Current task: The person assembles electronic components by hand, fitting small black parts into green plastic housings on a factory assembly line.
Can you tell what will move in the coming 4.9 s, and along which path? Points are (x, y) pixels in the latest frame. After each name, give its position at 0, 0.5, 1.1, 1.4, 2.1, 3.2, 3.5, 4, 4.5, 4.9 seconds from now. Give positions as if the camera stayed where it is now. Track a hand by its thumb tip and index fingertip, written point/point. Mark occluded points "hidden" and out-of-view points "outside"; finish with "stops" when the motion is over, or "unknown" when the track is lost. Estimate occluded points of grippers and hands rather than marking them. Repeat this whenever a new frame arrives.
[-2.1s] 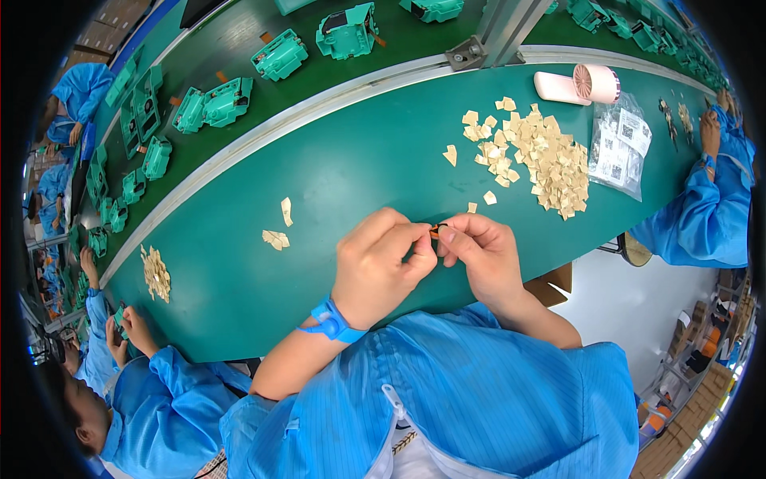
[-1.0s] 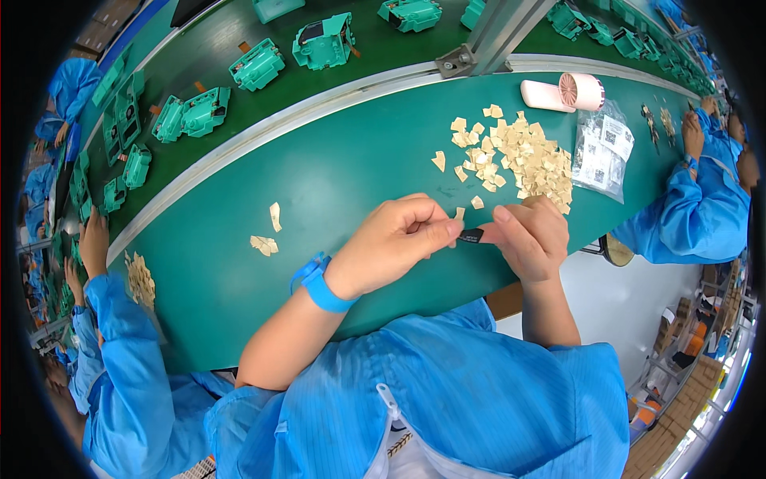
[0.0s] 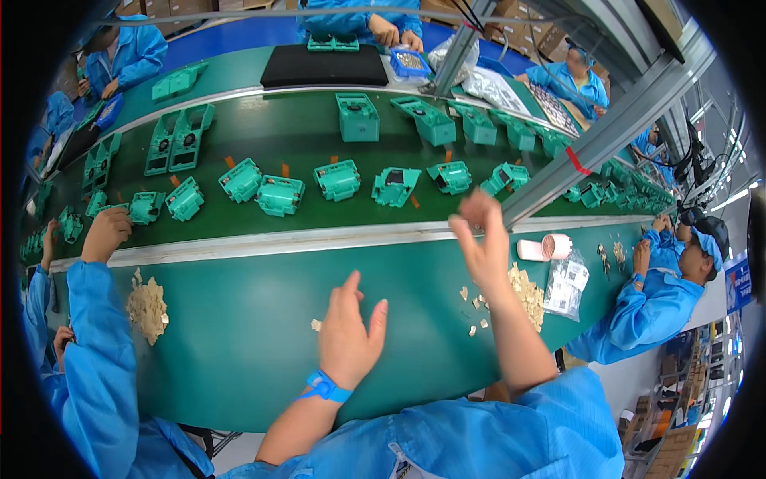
black flexible adhesive strip: hidden hidden (416, 266) (430, 362) (432, 363) (428, 376) (427, 376) (429, 372) (416, 376) (405, 378)
green plastic housing: (506, 178) (492, 161) (388, 351) (387, 363) (407, 370) (401, 366) (400, 366) (398, 367) (404, 360) (382, 375)
left hand: (384, 307)/(360, 279) (399, 315)/(389, 283) (402, 381)/(406, 350) (396, 396)/(399, 373) (415, 391)/(408, 366) (401, 397)/(416, 371) (400, 397)/(416, 371) (401, 392)/(418, 383) (405, 391)/(428, 380) (386, 401)/(404, 392)
right hand: (454, 223)/(475, 206) (494, 170)/(524, 131) (425, 315)/(426, 270) (438, 360)/(444, 357) (438, 362)/(447, 357) (431, 378)/(441, 369) (429, 377)/(440, 369) (429, 380)/(437, 368) (433, 368)/(436, 366) (411, 379)/(415, 377)

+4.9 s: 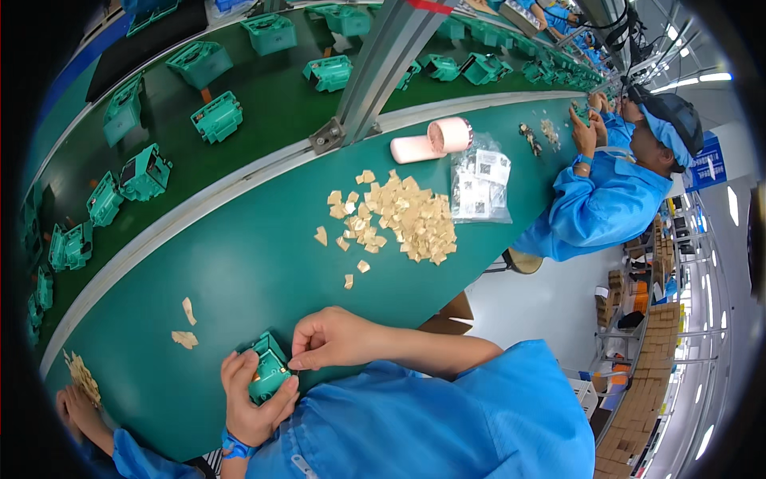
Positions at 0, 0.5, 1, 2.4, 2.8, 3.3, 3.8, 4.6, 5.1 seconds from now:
black flexible adhesive strip: (288, 366) (288, 393) (275, 401) (273, 396) (268, 388) (271, 386) (275, 378) hidden hidden
green plastic housing: (267, 368) (256, 379) (254, 380) (256, 373) (251, 371) (253, 367) (259, 360) (252, 331) (220, 320)
left hand: (289, 393)/(294, 383) (304, 412)/(290, 408) (291, 419)/(277, 418) (290, 418)/(272, 408) (283, 413)/(267, 406) (285, 405)/(273, 399) (291, 397)/(277, 394) (295, 354)/(296, 345) (290, 339)/(289, 332)
right hand: (295, 366)/(303, 360) (290, 384)/(296, 379) (282, 390)/(292, 384) (279, 385)/(291, 373) (277, 381)/(276, 360) (272, 369)/(265, 341) (271, 359)/(268, 341) (284, 313)/(281, 305) (290, 268)/(265, 267)

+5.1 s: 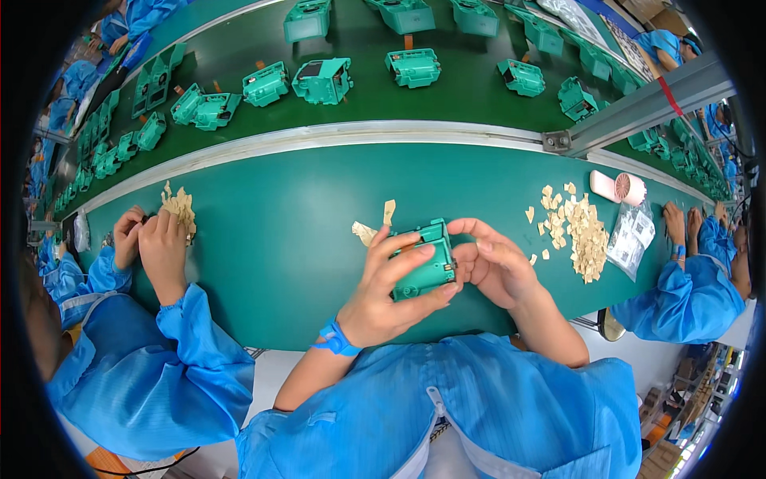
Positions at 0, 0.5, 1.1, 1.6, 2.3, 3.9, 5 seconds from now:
green plastic housing: (421, 259) (424, 266) (426, 263) (471, 178) (449, 92) stops
black flexible adhesive strip: (389, 212) (389, 212) (389, 212) (389, 212) (449, 237) (517, 271) (595, 256)
left hand: (440, 300)/(456, 295) (430, 313)/(434, 313) (430, 304)/(434, 301) (397, 232)/(381, 213) (436, 238)/(436, 231) (493, 273)/(503, 263) (537, 244)/(535, 240)
right hand: (485, 241)/(450, 228) (450, 258)/(432, 241) (447, 258)/(432, 228) (487, 182)/(486, 163) (455, 234)/(451, 222) (508, 279)/(501, 274) (579, 266)/(580, 264)

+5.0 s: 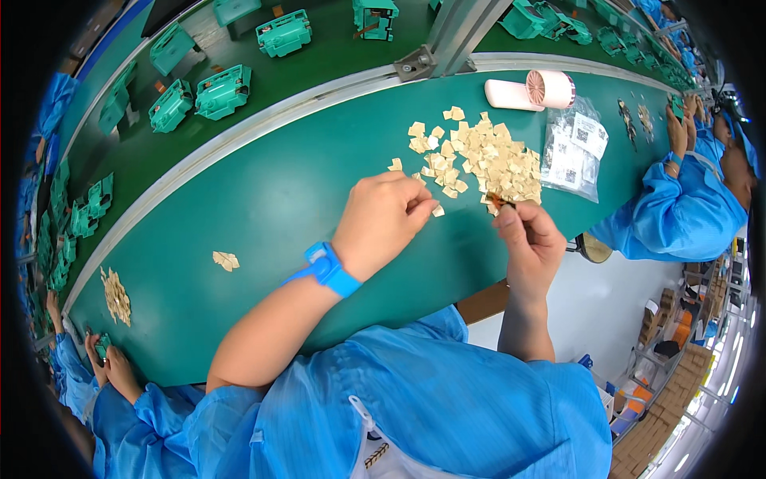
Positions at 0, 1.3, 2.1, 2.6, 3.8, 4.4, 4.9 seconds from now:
black flexible adhesive strip: (499, 202) (285, 242) (311, 248) hidden (311, 183) (361, 258) (351, 279)
green plastic housing: hidden (555, 8) (555, 8) (555, 8) (332, 267) (354, 294) (355, 274)
left hand: (426, 204)/(423, 200) (291, 244)/(287, 243) (316, 256)/(310, 245) (308, 240)/(306, 224) (353, 311)/(287, 253) (322, 267)/(310, 276) (355, 321)/(343, 291)
right hand: (498, 215)/(500, 212) (369, 228)/(371, 218) (342, 244)/(338, 223) (533, 33)/(570, 20) (339, 225)/(342, 168) (395, 248)/(406, 241) (375, 275)/(385, 262)

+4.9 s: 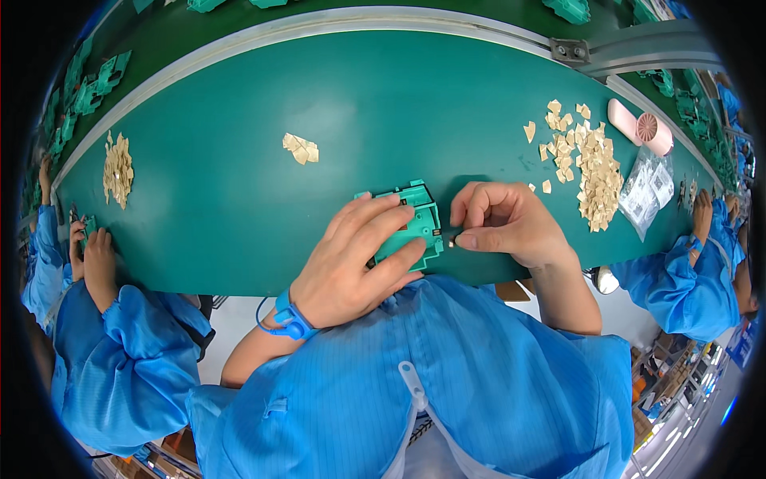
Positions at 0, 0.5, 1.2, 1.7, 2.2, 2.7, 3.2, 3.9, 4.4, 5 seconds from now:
black flexible adhesive strip: (454, 241) (442, 244) (440, 244) (439, 243) (447, 240) (447, 236) (446, 237) hidden hidden (435, 268)
green plastic housing: (407, 223) (408, 219) (406, 218) (406, 218) (404, 217) (400, 216) (400, 217) (440, 197) (440, 210) (387, 239)
left hand: (412, 281)/(419, 246) (404, 268)/(425, 249) (403, 265)/(417, 254) (401, 266)/(415, 255) (400, 264)/(421, 257) (396, 263)/(418, 257) (395, 264)/(417, 257) (433, 251)/(462, 242) (444, 258)/(471, 253) (420, 273)/(442, 292)
right hand: (459, 239)/(476, 230) (447, 251)/(464, 239) unknown

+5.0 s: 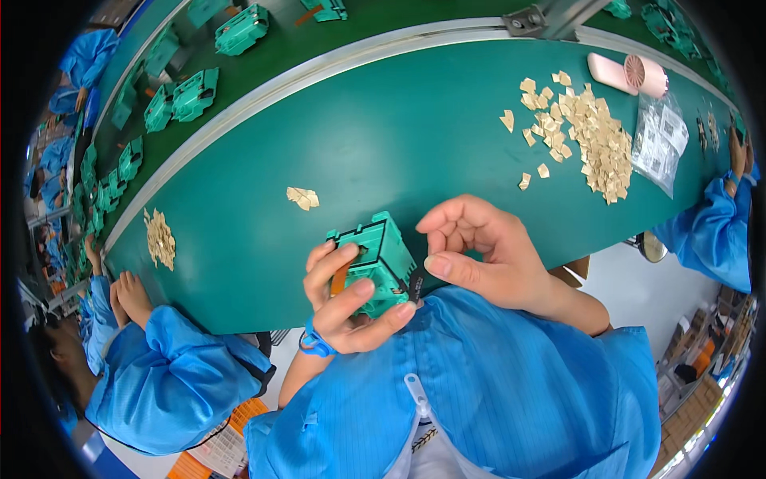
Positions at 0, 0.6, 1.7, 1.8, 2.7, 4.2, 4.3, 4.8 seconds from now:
black flexible adhesive strip: (415, 286) (408, 288) (399, 290) (398, 291) (401, 286) hidden hidden hidden
green plastic housing: (375, 263) (398, 258) (406, 247) (405, 249) (410, 239) outside outside outside
left hand: (408, 294)/(419, 311) (411, 297)/(411, 311) (407, 311)/(393, 306) (406, 312)/(390, 309) (412, 305)/(397, 306) (357, 161)/(319, 124) (347, 162)/(320, 131) (341, 179)/(324, 167)
right hand: (429, 265)/(430, 251) (423, 273)/(421, 272) (409, 284)/(423, 274) (410, 285)/(422, 273) (412, 277)/(432, 263) (497, 9)/(506, 4) outside (397, 132)/(391, 115)

